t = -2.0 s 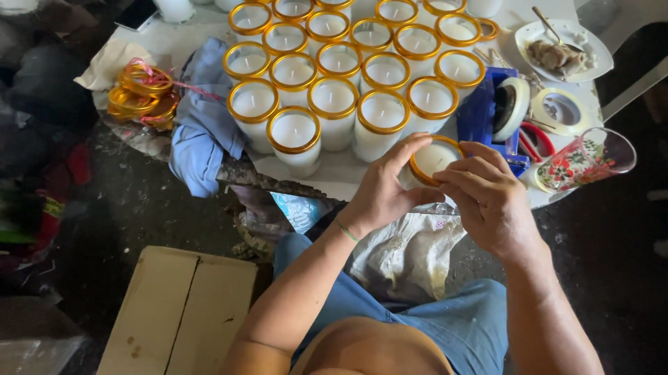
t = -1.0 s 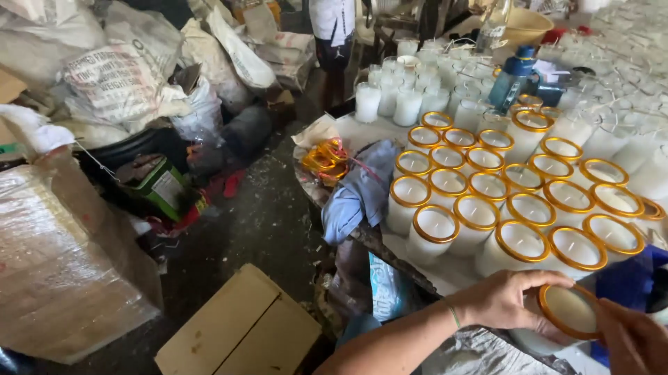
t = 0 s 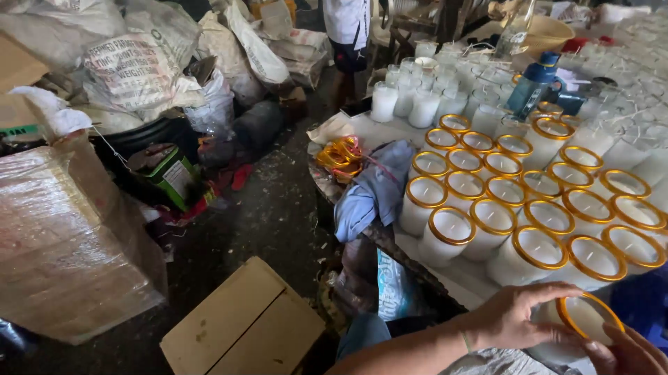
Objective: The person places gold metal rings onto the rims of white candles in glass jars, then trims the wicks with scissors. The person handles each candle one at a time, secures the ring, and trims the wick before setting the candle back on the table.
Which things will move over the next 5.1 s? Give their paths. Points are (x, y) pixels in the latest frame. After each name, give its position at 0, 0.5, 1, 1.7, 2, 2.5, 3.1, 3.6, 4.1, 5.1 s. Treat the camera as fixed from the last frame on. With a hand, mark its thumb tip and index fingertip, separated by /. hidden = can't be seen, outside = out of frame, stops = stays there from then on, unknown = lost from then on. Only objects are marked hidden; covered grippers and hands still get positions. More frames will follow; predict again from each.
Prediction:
strip of clear tape: hidden hidden hidden outside outside outside outside outside outside (639, 373)
left hand: (570, 340)/(578, 292) (576, 341)/(576, 290) (590, 345)/(592, 282) outside outside outside outside (543, 308)/(546, 312) (559, 289)/(559, 283) (612, 357)/(600, 292)
right hand: (589, 337)/(608, 327) (586, 354)/(614, 323) (590, 343)/(629, 320) outside outside outside outside outside outside outside

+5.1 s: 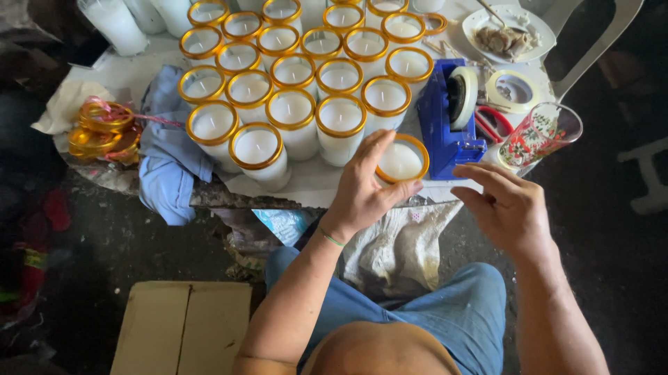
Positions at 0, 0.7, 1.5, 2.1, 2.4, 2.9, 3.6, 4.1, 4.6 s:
white candle in glass jar with gold ring: (398, 167) (396, 177) (389, 175) (389, 183) (385, 178) (386, 175) (391, 168) stops
strip of clear tape: (438, 183) (422, 202) (412, 196) hidden hidden hidden hidden hidden hidden
strip of clear tape: hidden hidden hidden hidden hidden hidden hidden (474, 118) (493, 261)
left hand: (419, 184)/(393, 133) (413, 202)/(408, 126) (397, 204)/(412, 135) (395, 239)/(423, 129) (387, 212)/(373, 138) (400, 207)/(382, 138) (407, 190)/(384, 133) (437, 230)/(414, 190) (473, 195)/(486, 198)
right hand: (455, 189)/(457, 174) (423, 214)/(425, 184) (422, 196)/(423, 188) (409, 192)/(415, 119) (417, 177)/(420, 152) (413, 163)/(411, 148) (418, 157)/(417, 147) (465, 129)/(481, 107) (515, 309)/(517, 311)

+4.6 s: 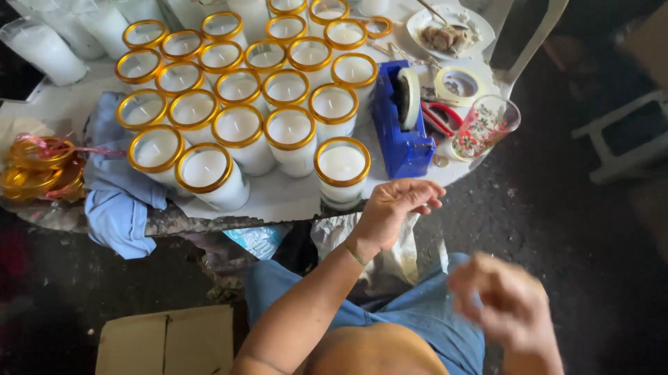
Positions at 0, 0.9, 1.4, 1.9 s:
strip of clear tape: (443, 253) (401, 199) (391, 212) (382, 224)
left hand: (424, 188)/(437, 189) (404, 230)/(389, 200) (309, 191)/(309, 189) (298, 177)/(300, 168)
right hand: (465, 298)/(469, 299) (419, 203)/(413, 172) unknown

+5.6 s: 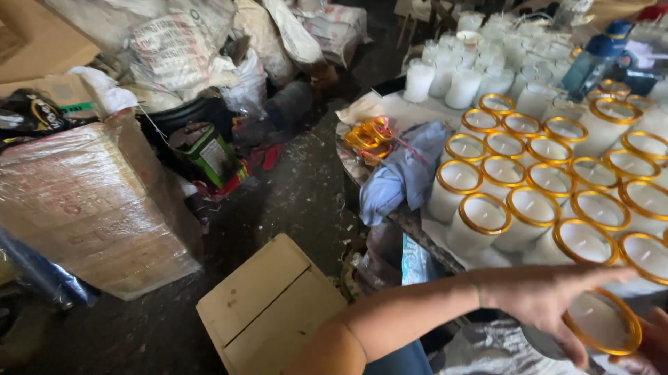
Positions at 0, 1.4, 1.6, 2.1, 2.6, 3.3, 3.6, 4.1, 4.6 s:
white candle in glass jar with gold ring: (587, 325) (641, 312) (636, 308) (644, 301) (640, 303) (647, 291) (655, 292) (651, 300) outside
white candle in glass jar: (462, 89) (462, 89) (462, 89) (462, 89) (462, 89) (462, 89) (462, 89) (465, 86) (462, 120)
left hand: (581, 360)/(630, 279) (588, 318)/(564, 288) (589, 323)/(565, 292) (580, 306)/(566, 286) (485, 249)/(447, 195) (466, 119)/(449, 95) (469, 97)/(468, 68) (466, 86)/(461, 82) (441, 143)/(437, 130)
right hand: (630, 362)/(651, 312) (633, 334)/outside (600, 330)/outside (598, 322)/(667, 318) (608, 334)/(652, 329) (615, 330)/outside (608, 320)/outside (597, 337)/(662, 335) (616, 329)/outside

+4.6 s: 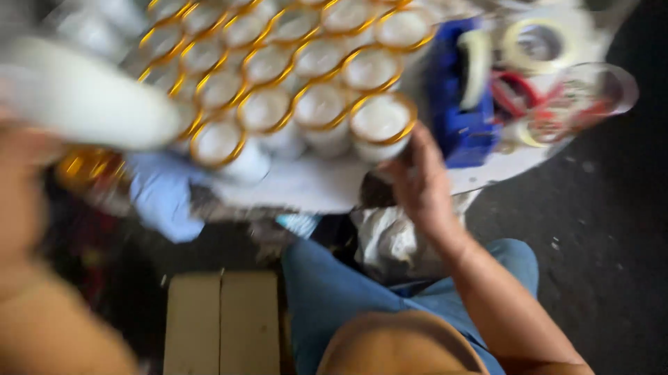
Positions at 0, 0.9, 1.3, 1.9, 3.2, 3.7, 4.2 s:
white candle in glass jar: (94, 96) (319, 179) (319, 177) (323, 176) (327, 179) stops
gold metal ring: hidden hidden hidden hidden (72, 146) (58, 130) (309, 340)
left hand: (94, 148)/(61, 144) (357, 206)/(306, 152) (339, 210)/(313, 154) (340, 209)/(312, 156) (85, 144)/(90, 138) (105, 133)/(71, 99) (350, 301)/(350, 275)
right hand: (384, 159)/(413, 119) (320, 180)/(313, 167) (325, 168)/(322, 167) (321, 163)/(315, 161) (455, 203)/(454, 186) unknown

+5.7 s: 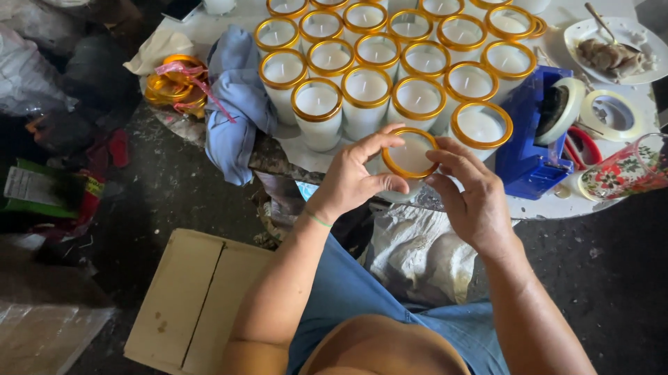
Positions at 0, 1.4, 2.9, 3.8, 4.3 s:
strip of clear tape: hidden (573, 130) (509, 219) (441, 213) (450, 211)
left hand: (413, 190)/(405, 142) (468, 208)/(440, 161) (508, 237)/(494, 206) (366, 154)/(374, 152) (409, 184)/(376, 138)
right hand: (427, 175)/(430, 153) (570, 145)/(584, 133) (538, 202)/(547, 169) (485, 229)/(495, 210) (472, 232)/(480, 215)

